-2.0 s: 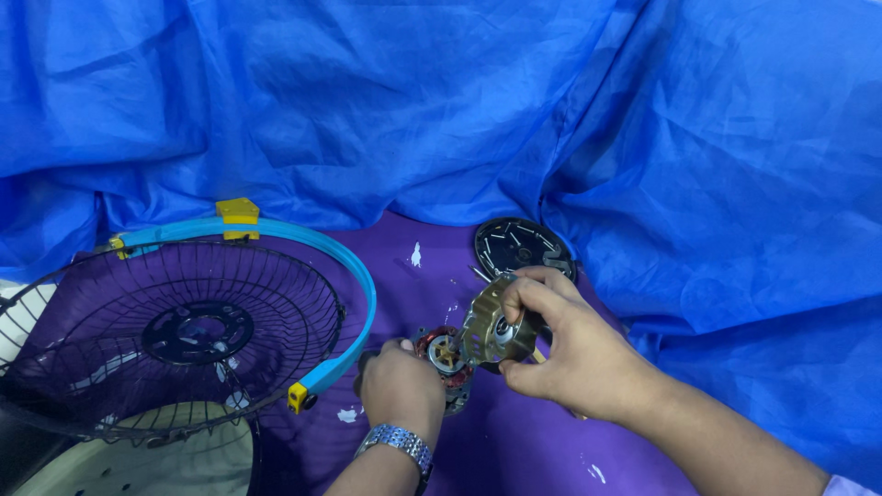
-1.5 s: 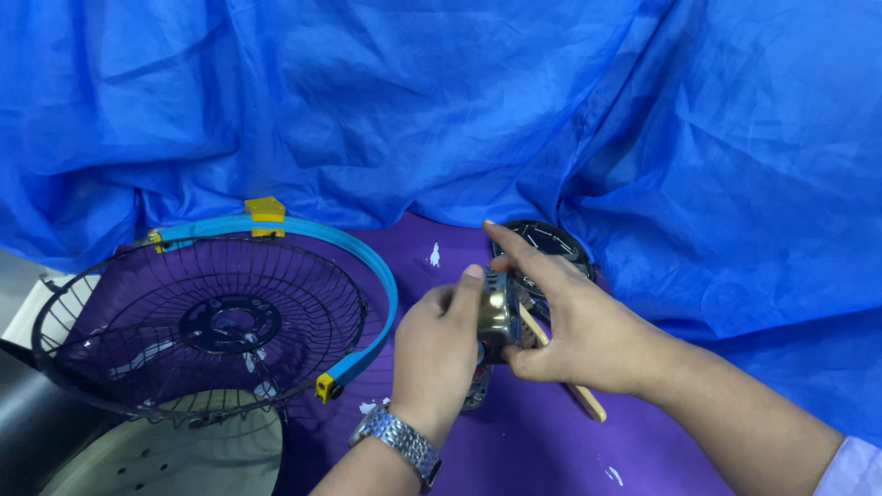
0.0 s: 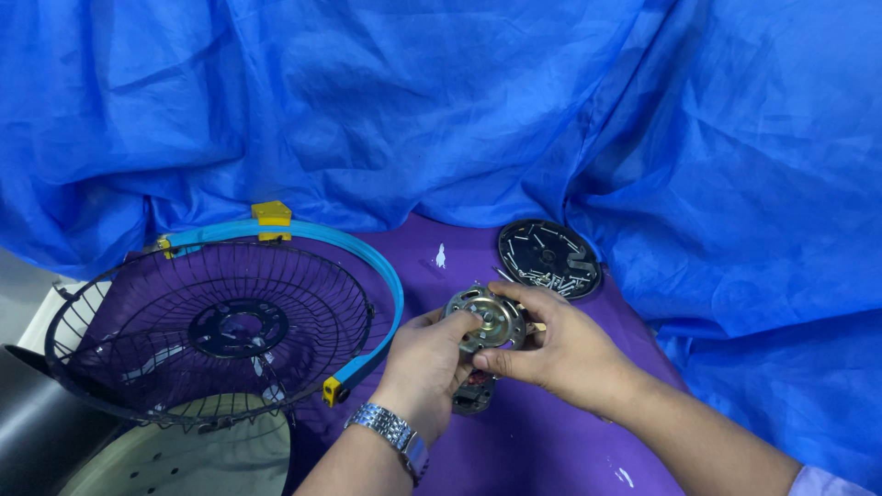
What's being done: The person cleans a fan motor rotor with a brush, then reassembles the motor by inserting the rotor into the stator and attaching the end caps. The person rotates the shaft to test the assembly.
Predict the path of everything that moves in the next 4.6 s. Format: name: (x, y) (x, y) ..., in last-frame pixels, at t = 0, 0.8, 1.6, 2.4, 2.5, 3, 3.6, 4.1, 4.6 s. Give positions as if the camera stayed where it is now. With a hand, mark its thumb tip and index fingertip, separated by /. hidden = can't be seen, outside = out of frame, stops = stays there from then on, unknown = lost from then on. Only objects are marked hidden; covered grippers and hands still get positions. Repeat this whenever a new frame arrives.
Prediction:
brass-colored front motor end cap: (485, 322) (479, 328) (473, 346) stops
motor stator with red copper windings: (475, 380) (462, 375) (456, 382) (457, 385) (456, 387) (446, 387) (445, 392) stops
left hand: (472, 314)/(472, 313) (425, 327)/(443, 335) (430, 338)/(446, 334) (420, 365)/(437, 341) (436, 374)/(435, 333) (430, 381)/(436, 343) (426, 372)/(430, 347) (436, 379)/(437, 361) (436, 380)/(440, 366)
right hand: (480, 364)/(487, 287) (466, 372)/(485, 299) (478, 393)/(471, 307) (471, 388)/(474, 310) (473, 389)/(470, 311) (464, 393)/(469, 311) (484, 383)/(459, 300) (444, 358)/(509, 313) (478, 395)/(463, 305)

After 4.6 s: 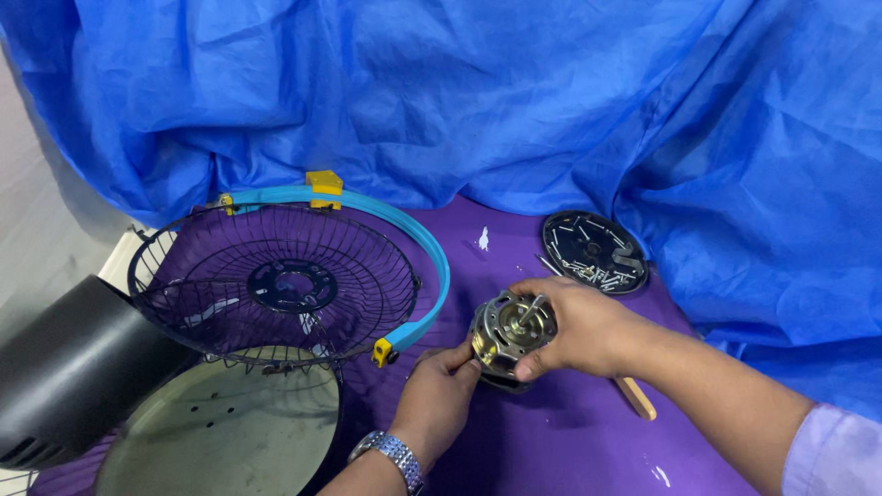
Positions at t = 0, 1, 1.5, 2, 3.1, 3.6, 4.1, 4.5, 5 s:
brass-colored front motor end cap: (515, 329) (512, 325) (513, 329) (518, 327) (520, 334) (527, 339) stops
motor stator with red copper windings: (499, 373) (502, 370) (506, 373) (503, 371) (510, 372) (513, 373) (523, 377) (523, 378) (513, 372)
motor rotor with steel shaft: (526, 317) (526, 317) (526, 317) (526, 317) (541, 322) (546, 322) (543, 316) (546, 317) (557, 323)
gray metal rear motor end cap: (504, 384) (504, 384) (504, 384) (504, 384) (512, 381) (514, 382) (523, 384) (527, 383) (518, 382)
left hand: (478, 363)/(481, 350) (483, 366)/(477, 348) (483, 367)/(475, 351) (483, 367)/(472, 342) (522, 327)/(509, 336) (507, 303)/(515, 330) (519, 289)/(476, 325) (518, 295)/(479, 330) (485, 293)/(490, 305)
right hand: (520, 381)/(511, 292) (504, 362)/(539, 302) (522, 357)/(544, 319) (521, 381)/(514, 289) (540, 328)/(526, 346) (555, 316)/(529, 336) (544, 322)/(532, 323) (543, 325)/(529, 331) (553, 328)/(537, 309)

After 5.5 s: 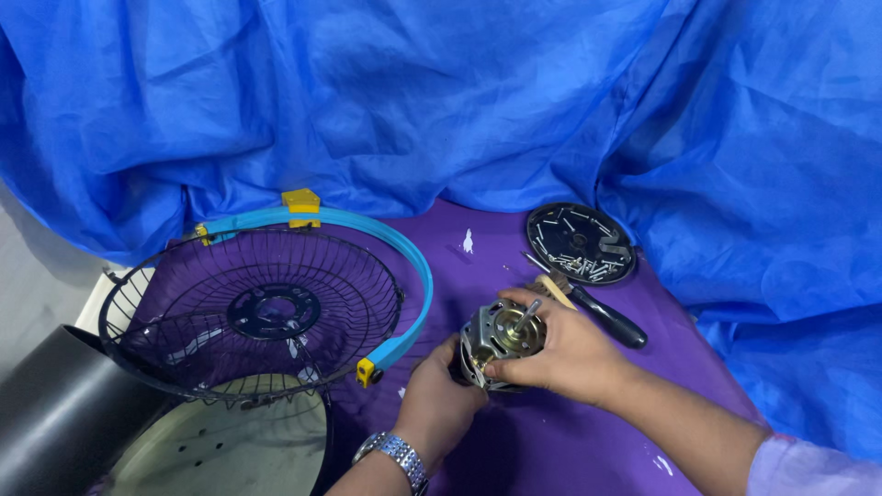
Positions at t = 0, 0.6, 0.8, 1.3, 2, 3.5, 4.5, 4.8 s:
motor stator with red copper windings: (480, 368) (495, 367) (496, 368) (499, 377) hidden (506, 378) (487, 370) (485, 372)
gray metal rear motor end cap: (489, 386) (509, 382) (512, 385) (507, 389) hidden (500, 390) stops
left hand: (487, 398)/(473, 335) (495, 379)/(490, 365) (489, 377)/(481, 367) (470, 364)/(474, 357) (472, 366)/(475, 350) (484, 334)/(468, 364) (465, 372)/(447, 331) (461, 364)/(446, 333)
right hand: (490, 376)/(502, 299) (480, 342)/(535, 295) (480, 344)/(539, 290) (476, 364)/(519, 298) (483, 380)/(500, 288) (520, 327)/(516, 322) (496, 387)/(513, 288) (488, 379)/(519, 304)

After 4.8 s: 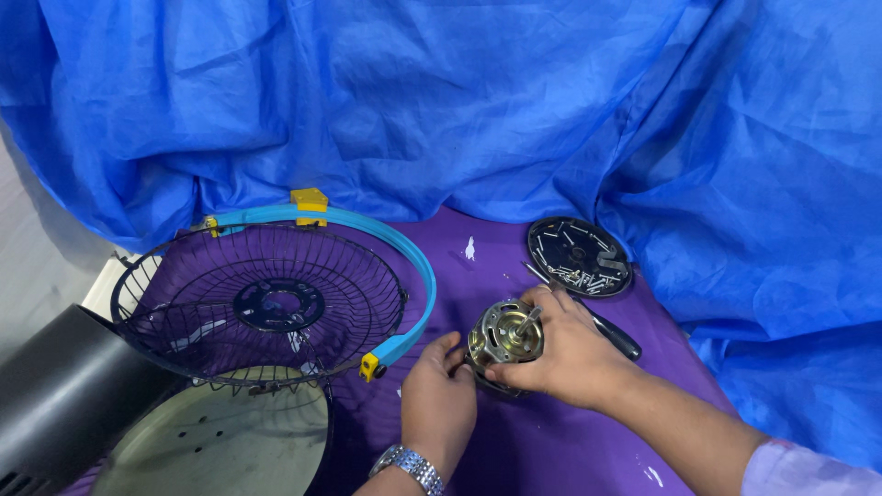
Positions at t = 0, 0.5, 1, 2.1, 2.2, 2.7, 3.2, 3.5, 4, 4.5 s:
brass-colored front motor end cap: (507, 336) (513, 336) (515, 338) (514, 338) (512, 339) (518, 325) (552, 323) (592, 322) (618, 309) (621, 309)
motor stator with red copper windings: (488, 372) (488, 365) (499, 370) (492, 372) (491, 371) (502, 360) (530, 345) (557, 327) (595, 302) (586, 304)
motor rotor with steel shaft: (525, 325) (532, 325) (529, 327) (533, 322) (531, 323) (536, 309) (580, 308) hidden hidden hidden
gray metal rear motor end cap: (502, 389) (502, 389) (502, 389) (502, 389) (502, 389) (499, 374) (512, 358) (523, 335) (563, 293) (534, 280)
left hand: (465, 363)/(451, 332) (477, 365)/(456, 343) (472, 360)/(468, 348) (481, 372)/(479, 367) (481, 369)/(479, 366) (478, 376)/(463, 356) (511, 369)/(489, 326) (524, 318)/(506, 285) (627, 332)/(511, 234) (573, 261)/(510, 222)
right hand: (492, 378)/(525, 307) (492, 381)/(504, 328) (531, 390)/(502, 288) (502, 383)/(515, 290) (505, 385)/(510, 292) (509, 366)/(515, 285) (544, 317)/(534, 302) (594, 297)/(551, 315) (635, 290)/(563, 288) (634, 277)/(558, 277)

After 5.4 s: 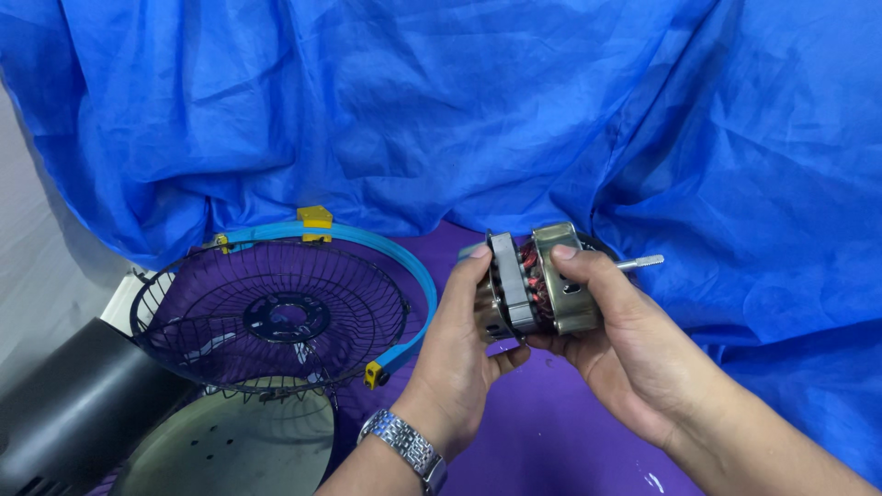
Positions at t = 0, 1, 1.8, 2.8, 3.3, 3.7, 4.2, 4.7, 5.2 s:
brass-colored front motor end cap: (565, 280) (608, 320) (584, 328) (520, 336) (514, 348) (512, 350) (529, 338) (521, 351) (525, 334)
motor stator with red copper windings: (517, 284) (564, 320) (543, 333) (479, 330) (473, 337) (484, 333) (515, 301) (509, 312) (512, 297)
motor rotor with steel shaft: (623, 266) (556, 319) hidden (551, 332) (546, 338) (544, 353) (542, 369) (529, 385) (539, 365)
gray metal rear motor end cap: (485, 293) (508, 409) stops
left hand: (475, 256)/(512, 269) (483, 370)/(480, 404) (514, 337)/(511, 324) (537, 314)/(547, 330) (528, 331)/(533, 343) (536, 357)/(492, 336) (512, 276)/(499, 297) (496, 289)/(514, 314) (495, 277)/(510, 292)
right hand: (565, 253)/(527, 256) (609, 287)/(545, 306) (584, 295)/(540, 318) (575, 292)/(515, 316) (543, 308)/(501, 319) (546, 386)/(540, 401) (545, 382)/(542, 391) (536, 393)/(532, 403) (536, 385)/(537, 381)

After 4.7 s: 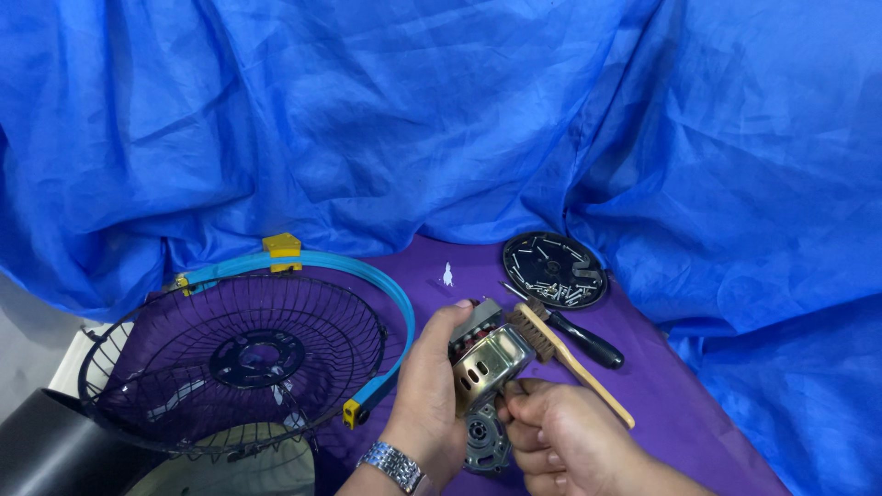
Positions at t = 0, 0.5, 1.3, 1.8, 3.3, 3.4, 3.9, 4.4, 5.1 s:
brass-colored front motor end cap: (491, 365) (493, 348) (500, 319) (483, 335) (521, 347) (521, 356) (542, 393) (548, 405) (518, 416)
motor stator with red copper windings: (475, 325) (477, 310) (482, 280) (465, 299) (501, 310) (501, 310) (443, 267) (476, 293) (456, 287)
motor rotor with steel shaft: (504, 395) (512, 376) (525, 337) (500, 362) (538, 381) (543, 381) (475, 324) (498, 347) (481, 338)
left hand: (460, 303)/(481, 327) (458, 292)/(476, 304) (466, 250)/(490, 263) (449, 273)/(466, 291) (479, 279)/(463, 284) (474, 278)/(459, 288) (419, 235)/(425, 245) (455, 258)/(461, 271) (447, 253)/(463, 275)
right hand: (512, 403)/(509, 413) (510, 396)/(512, 391) (531, 352)/(536, 363) (496, 382)/(530, 296) (483, 385)/(545, 312) (482, 393)/(547, 303) (516, 414)/(547, 353) (567, 396)/(526, 353) (553, 375)/(513, 367)

